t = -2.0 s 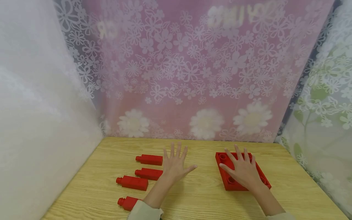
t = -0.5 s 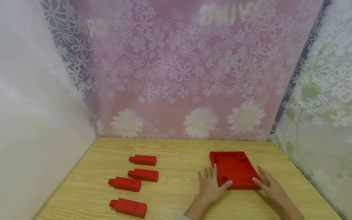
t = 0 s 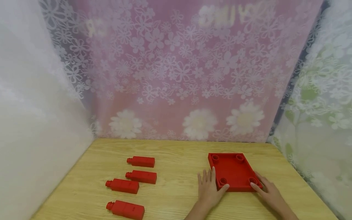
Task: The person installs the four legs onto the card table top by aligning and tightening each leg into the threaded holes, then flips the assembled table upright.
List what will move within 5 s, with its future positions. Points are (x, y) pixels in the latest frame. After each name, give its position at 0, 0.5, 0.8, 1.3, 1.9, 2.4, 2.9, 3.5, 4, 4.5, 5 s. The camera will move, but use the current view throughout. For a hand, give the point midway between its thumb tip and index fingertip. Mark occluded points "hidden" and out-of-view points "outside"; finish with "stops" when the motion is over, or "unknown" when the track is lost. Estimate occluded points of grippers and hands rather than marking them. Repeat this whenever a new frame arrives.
red square table top: (233, 172) (233, 171) (232, 172) (228, 172) (223, 174) (218, 175) (211, 176) (204, 177) (200, 178) (198, 178) (195, 179)
right hand: (256, 176) (256, 177) (254, 177) (250, 178) (245, 180) (241, 181) (234, 182) (225, 183) (220, 184) (218, 185) (216, 187)

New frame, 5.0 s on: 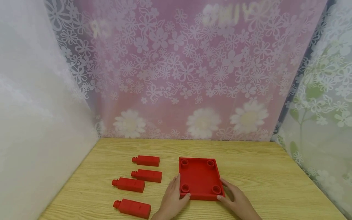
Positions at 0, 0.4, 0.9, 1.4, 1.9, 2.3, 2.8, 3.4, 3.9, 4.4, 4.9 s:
red table leg with threaded tip: (133, 208) (133, 208) (133, 208) (133, 208) (134, 208) (141, 200) (151, 187) (164, 172) (171, 162) (176, 152) (182, 147)
left hand: (189, 182) (189, 181) (182, 181) (153, 204) (151, 211) (157, 201) (165, 181) (176, 165) (180, 153) (183, 144) (187, 138)

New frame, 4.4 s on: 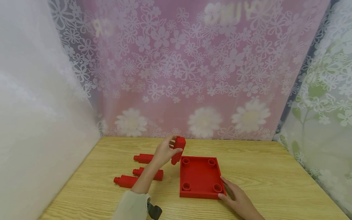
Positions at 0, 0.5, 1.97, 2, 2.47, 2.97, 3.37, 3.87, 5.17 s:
red table leg with threaded tip: (178, 151) (183, 146) (186, 153) stops
left hand: (185, 142) (189, 137) (192, 144) (192, 144) (194, 143) (194, 142) (191, 141) stops

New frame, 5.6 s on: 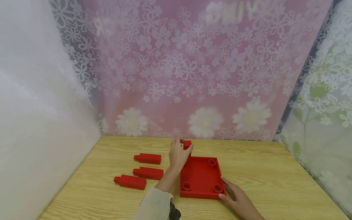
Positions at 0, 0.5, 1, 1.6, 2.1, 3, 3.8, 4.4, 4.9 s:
left hand: (192, 143) (192, 141) (192, 142) (192, 143) (192, 141) (192, 144) (190, 144) (166, 159) (148, 181)

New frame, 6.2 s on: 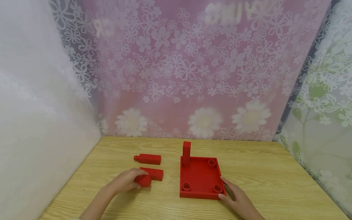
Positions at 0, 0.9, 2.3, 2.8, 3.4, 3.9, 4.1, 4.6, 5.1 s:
red table leg with threaded tip: (137, 180) (154, 173) (185, 164) (195, 159) (202, 152) (207, 149) (209, 149) (215, 150) (215, 152)
left hand: (148, 181) (164, 172) (194, 160) (203, 155) (209, 146) (213, 142) (215, 142) (220, 143) (220, 145)

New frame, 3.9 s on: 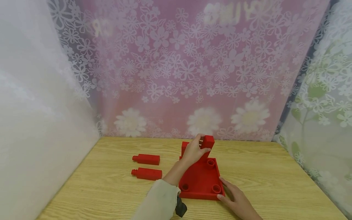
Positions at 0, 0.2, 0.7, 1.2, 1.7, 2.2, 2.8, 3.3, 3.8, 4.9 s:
red table leg with threaded tip: (206, 149) (208, 150) (213, 150) (214, 153) stops
left hand: (212, 142) (214, 142) (219, 143) (219, 145) (218, 147) (218, 143) (219, 143) (219, 144) stops

